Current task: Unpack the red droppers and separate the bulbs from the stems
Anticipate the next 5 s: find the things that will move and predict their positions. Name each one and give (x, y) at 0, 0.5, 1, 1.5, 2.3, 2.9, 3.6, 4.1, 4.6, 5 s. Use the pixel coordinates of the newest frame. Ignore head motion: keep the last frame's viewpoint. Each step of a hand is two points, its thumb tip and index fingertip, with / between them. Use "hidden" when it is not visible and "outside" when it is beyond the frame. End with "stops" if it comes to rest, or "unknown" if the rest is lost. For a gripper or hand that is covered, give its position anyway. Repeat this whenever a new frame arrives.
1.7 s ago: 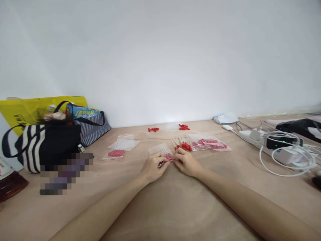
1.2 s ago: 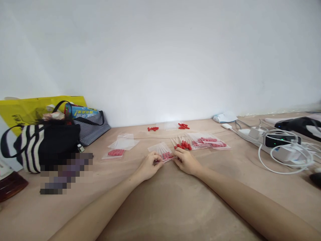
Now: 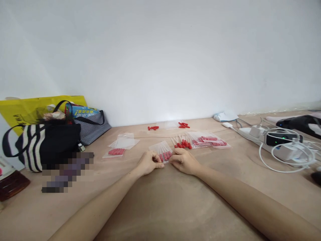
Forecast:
clear zip bag: (160, 151) (161, 151) (160, 150) (157, 150) (158, 165) (157, 164) (154, 161) (154, 160) (152, 157) (151, 157)
bunch of red-bulb droppers: hidden hidden hidden hidden hidden hidden hidden (158, 160) (174, 144) (176, 144)
left hand: (164, 166)/(160, 165) (165, 166)/(161, 165) (169, 158)/(170, 161) (163, 155)/(166, 151) (158, 169)/(161, 156) (156, 169)/(159, 157) (154, 165)/(157, 155) (154, 163)/(156, 154) (151, 161)/(151, 150) (151, 161)/(152, 152)
right hand: (173, 161)/(170, 164) (173, 159)/(172, 160) (173, 158)/(173, 161) (171, 159)/(171, 162) (169, 163)/(164, 159) (164, 169)/(163, 157) (161, 168)/(158, 161) (160, 164)/(155, 158) (177, 144)/(177, 142) (178, 143)/(174, 142)

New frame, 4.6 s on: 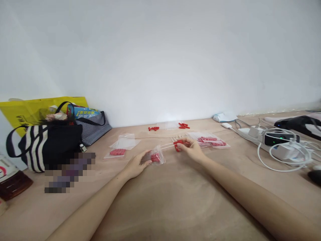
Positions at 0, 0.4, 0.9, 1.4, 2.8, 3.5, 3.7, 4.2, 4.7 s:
clear zip bag: (153, 157) (152, 157) (153, 156) (157, 164) stops
bunch of red-bulb droppers: (155, 158) (154, 157) (154, 156) (159, 163) (167, 161) (174, 159) (185, 150) (177, 143) (175, 142)
left hand: (152, 161)/(152, 151) (152, 161)/(153, 152) (152, 161)/(154, 153) (156, 165)/(160, 157) stops
right hand: (178, 144)/(177, 142) (179, 143)/(175, 142) (171, 151)/(171, 150) (167, 161)/(168, 160) (171, 165)/(170, 164) (178, 163)/(175, 159) (188, 152)/(186, 148) (177, 143)/(173, 142) (172, 148)/(173, 146)

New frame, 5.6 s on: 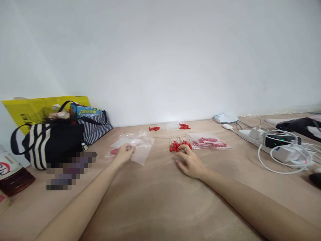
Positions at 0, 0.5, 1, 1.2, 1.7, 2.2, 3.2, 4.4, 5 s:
clear zip bag: (141, 148) (129, 142) (129, 145) stops
clear zip bag: (114, 152) (114, 152) (110, 155) (109, 157) (147, 165) (157, 160) (160, 167) stops
left hand: (135, 148)/(134, 150) (121, 141)/(108, 142) unknown
right hand: (179, 162)/(175, 157) (179, 162)/(174, 156) (178, 163)/(174, 157) (178, 163)/(174, 158) (178, 163)/(175, 162) (176, 165)/(171, 163) (182, 161)/(177, 158) (174, 162)/(174, 165) (175, 163)/(174, 165)

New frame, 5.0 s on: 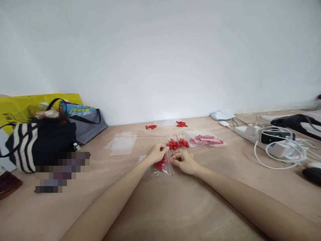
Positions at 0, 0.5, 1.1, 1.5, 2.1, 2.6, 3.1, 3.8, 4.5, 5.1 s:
left hand: (169, 147)/(166, 153) (169, 148)/(167, 153) (168, 165)/(173, 157) (168, 165)/(172, 160) (169, 164)/(171, 164) (167, 156)/(171, 159) (169, 160)/(171, 162) (169, 158)/(170, 161) (169, 158)/(173, 156) (169, 158)/(173, 157)
right hand: (172, 162)/(171, 164) (172, 162)/(172, 165) (171, 160)/(172, 164) (171, 161)/(171, 163) (172, 161)/(171, 163) (173, 161)/(171, 164) (171, 161)/(172, 163) (172, 159)/(172, 162) (172, 162)/(173, 161) (176, 164)/(175, 154)

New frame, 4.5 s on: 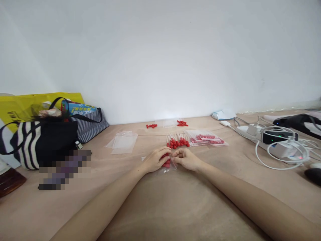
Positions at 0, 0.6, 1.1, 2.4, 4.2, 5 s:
clear zip bag: (160, 164) (160, 163) (160, 164) (161, 165) (155, 168) (156, 166)
left hand: (169, 157)/(173, 155) (169, 157)/(173, 156) (169, 157)/(174, 157) (171, 158)/(172, 161) (164, 157)/(166, 162) (159, 170)/(161, 157)
right hand: (172, 161)/(173, 160) (176, 163)/(175, 153) (175, 163)/(175, 153) (176, 162)/(176, 155) (171, 159)/(172, 164) (167, 168)/(168, 165)

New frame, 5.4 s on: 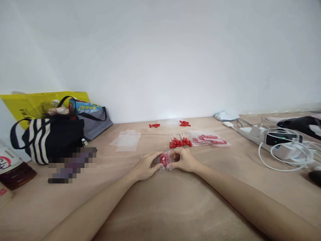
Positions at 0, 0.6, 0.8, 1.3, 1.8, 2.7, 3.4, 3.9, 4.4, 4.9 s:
clear zip bag: (160, 161) (159, 162) (159, 162) (158, 161) (150, 156) (150, 155) (160, 165) (162, 166) (164, 166) (164, 165)
bunch of red-bulb droppers: hidden (162, 159) (163, 159) (176, 158) (180, 150) (165, 142) stops
bunch of red-bulb droppers: hidden hidden hidden (158, 158) (150, 154) (149, 154) (163, 161) (171, 162) (183, 156) (180, 157)
left hand: (162, 165)/(165, 153) (162, 163)/(164, 155) (162, 163)/(165, 155) (159, 163)/(161, 153) (149, 158)/(151, 150) (149, 158)/(151, 151) (163, 169)/(165, 156) (164, 170)/(166, 157) (162, 171)/(164, 157) (162, 168)/(165, 156)
right hand: (168, 168)/(170, 159) (167, 167)/(167, 158) (166, 167)/(167, 159) (181, 162)/(180, 155) (183, 154)/(182, 150) (163, 147)/(164, 143) (167, 167)/(168, 159) (173, 168)/(173, 160) (186, 162)/(182, 151) (184, 171)/(179, 158)

